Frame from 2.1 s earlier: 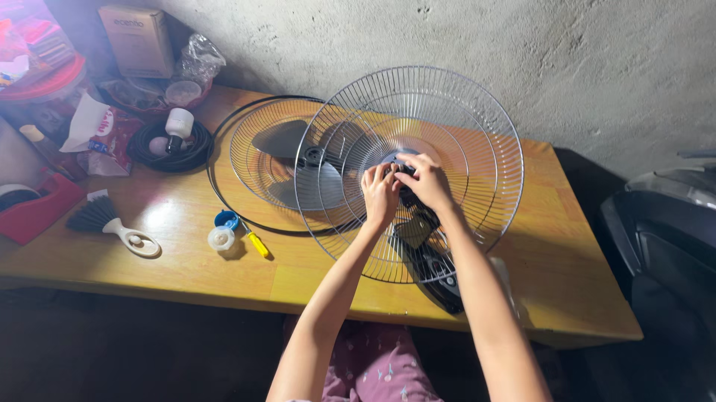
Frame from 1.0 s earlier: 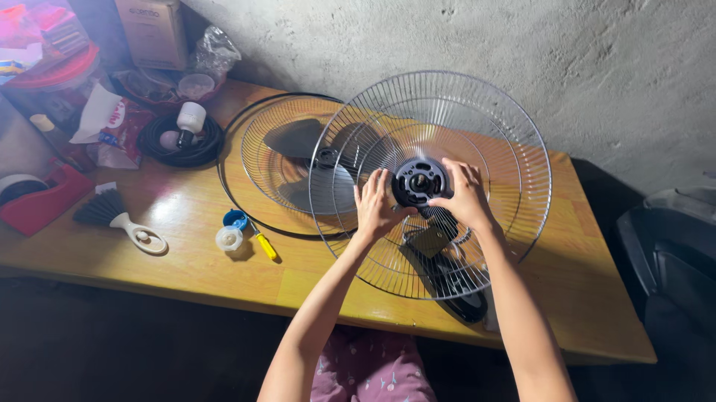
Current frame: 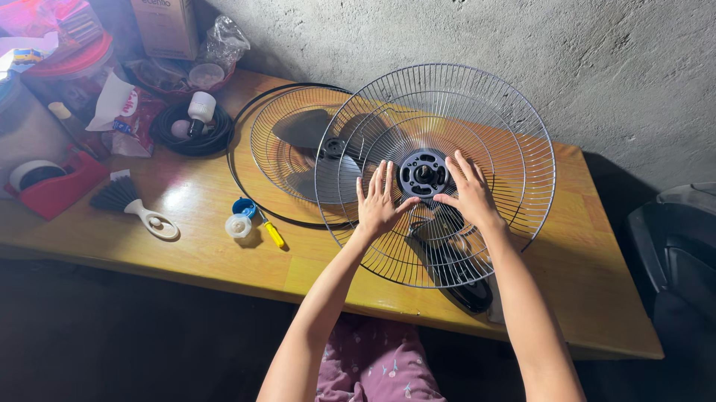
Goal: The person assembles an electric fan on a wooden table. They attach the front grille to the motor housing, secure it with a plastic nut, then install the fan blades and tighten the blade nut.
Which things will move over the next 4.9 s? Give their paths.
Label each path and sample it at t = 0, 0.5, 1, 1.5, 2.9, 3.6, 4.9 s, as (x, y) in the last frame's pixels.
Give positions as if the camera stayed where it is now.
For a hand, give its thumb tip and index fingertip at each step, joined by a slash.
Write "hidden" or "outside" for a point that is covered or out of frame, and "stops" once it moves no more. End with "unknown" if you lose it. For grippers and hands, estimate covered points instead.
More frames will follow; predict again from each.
black fan motor and base: (443, 242) (443, 242) (443, 242) (443, 242) (446, 222) (443, 216) (448, 217)
left hand: (418, 203)/(387, 164) (412, 198)/(387, 163) (337, 186)/(304, 164) (329, 191)/(323, 185) (340, 195)/(334, 189) (416, 193)/(400, 153) (355, 183)/(309, 162)
right hand: (433, 201)/(448, 159) (433, 201)/(446, 159) (429, 203)/(439, 161) (429, 201)/(430, 164) (418, 170)/(436, 164) (415, 175)/(425, 161) (418, 176)/(430, 166)

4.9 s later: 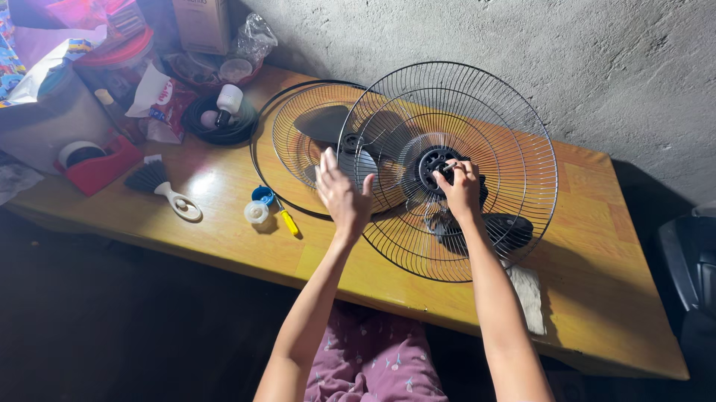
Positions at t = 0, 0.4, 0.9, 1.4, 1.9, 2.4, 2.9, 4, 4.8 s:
wire fan grille with dark hub: (444, 171) (444, 170) (442, 173) (451, 171) (461, 167) (461, 169) (458, 168) (454, 169) (442, 174)
white lobed plastic nut: (256, 211) (256, 211) (256, 211) (256, 211) (256, 211) (262, 206) (284, 217) (353, 232) (362, 172)
left hand: (370, 176)/(326, 153) (346, 182)/(339, 157) (348, 184)/(337, 161) (355, 184)/(345, 161) (323, 204)/(317, 194) (279, 216)/(255, 200) (294, 225)/(278, 210) (358, 245)/(344, 221) (376, 184)/(349, 169)

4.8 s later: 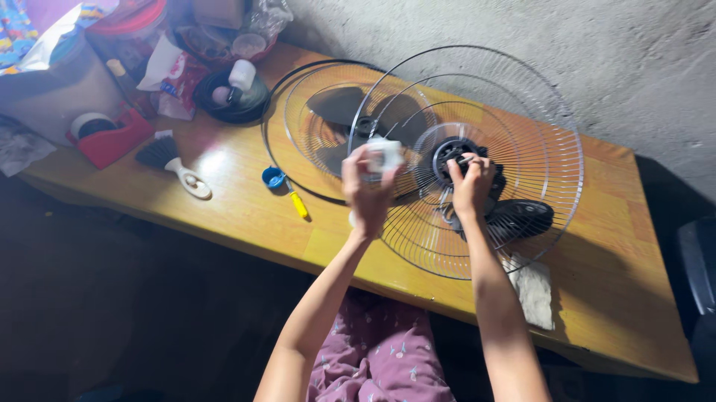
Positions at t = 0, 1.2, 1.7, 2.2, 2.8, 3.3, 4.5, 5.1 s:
wire fan grille with dark hub: (462, 162) (467, 167) (458, 172) (454, 174) (447, 171) stops
black fan motor and base: (488, 201) (493, 207) (491, 209) (475, 218) (466, 215) (464, 216) (456, 220) (456, 220)
white lobed plastic nut: (383, 156) (456, 152) (440, 155) (439, 153) (442, 163) (444, 164) (456, 168) (440, 172)
left hand: (395, 169)/(368, 152) (458, 172)/(442, 136) (446, 169)/(432, 142) (447, 169)/(432, 141) (441, 180)/(437, 148) (444, 181)/(438, 145) (438, 184)/(436, 152) (437, 187)/(432, 142)
right hand: (450, 163)/(465, 157) (456, 170)/(470, 160) (445, 172)/(463, 158) (441, 174)/(461, 165) (435, 177)/(454, 168) (437, 181)/(452, 170) (468, 160)/(467, 156) (443, 187)/(456, 163)

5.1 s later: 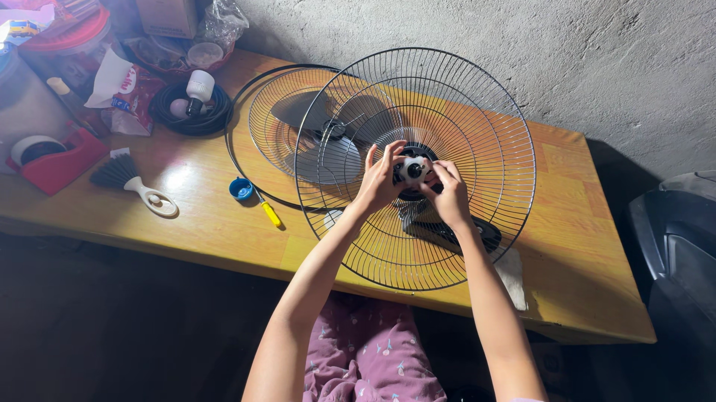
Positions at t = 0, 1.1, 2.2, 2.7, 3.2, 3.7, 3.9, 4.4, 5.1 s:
left hand: (410, 185)/(402, 143) (410, 195)/(403, 142) (412, 193)/(401, 141) (410, 191)/(403, 140) (407, 197)/(376, 140) (408, 198)/(376, 137) (406, 197)/(382, 140) (402, 195)/(401, 154) (404, 195)/(399, 154)
right hand: (416, 185)/(427, 161) (420, 185)/(415, 157) (411, 188)/(427, 173) (409, 181)/(415, 154) (406, 181)/(420, 157) (415, 180)/(422, 159) (409, 178)/(413, 152) (414, 174)/(421, 161) (425, 164)/(420, 153)

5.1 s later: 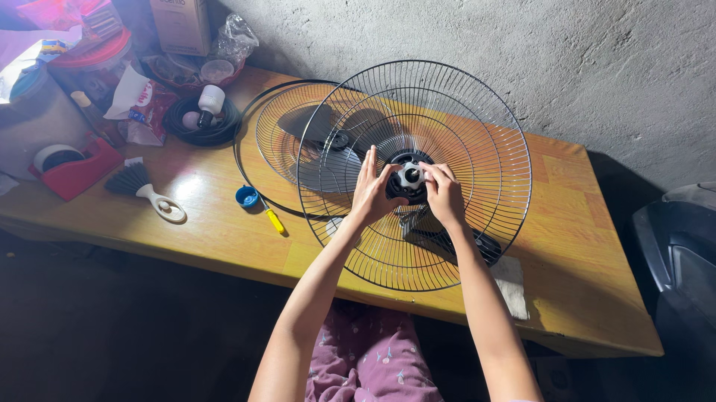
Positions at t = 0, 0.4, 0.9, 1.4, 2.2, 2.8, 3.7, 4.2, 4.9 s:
wire fan grille with dark hub: (413, 175) (414, 175) (412, 177) (412, 169) (416, 178) (421, 170) (415, 173) (391, 176) (418, 174)
white lobed plastic nut: (411, 175) (412, 175) (411, 175) (410, 170) (412, 176) (416, 174) (412, 173) (425, 183) (412, 177)
left hand: (406, 204)/(401, 164) (407, 204)/(403, 161) (404, 206)/(407, 160) (402, 204)/(396, 166) (406, 205)/(400, 158) (410, 200)/(404, 159) (406, 201)/(403, 161) (417, 210)/(423, 166) (407, 205)/(406, 164)
right hand: (426, 173)/(421, 163) (428, 187)/(427, 181) (419, 185)/(414, 160) (408, 191)/(422, 174) (412, 183)/(423, 166) (412, 185)/(426, 185) (422, 179)/(426, 175) (424, 195)/(428, 164) (412, 188)/(425, 182)

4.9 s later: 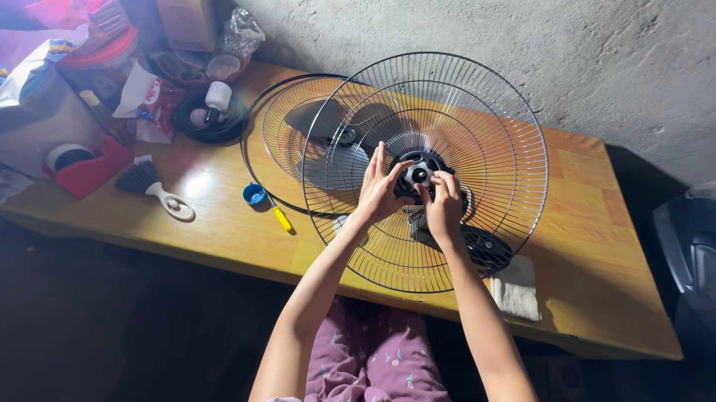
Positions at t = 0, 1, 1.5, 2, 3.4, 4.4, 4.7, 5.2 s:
left hand: (413, 204)/(412, 162) (411, 206)/(406, 168) (411, 206)/(418, 162) (414, 205)/(408, 166) (413, 206)/(412, 165) (413, 205)/(406, 174) (413, 205)/(413, 178) (413, 204)/(409, 171)

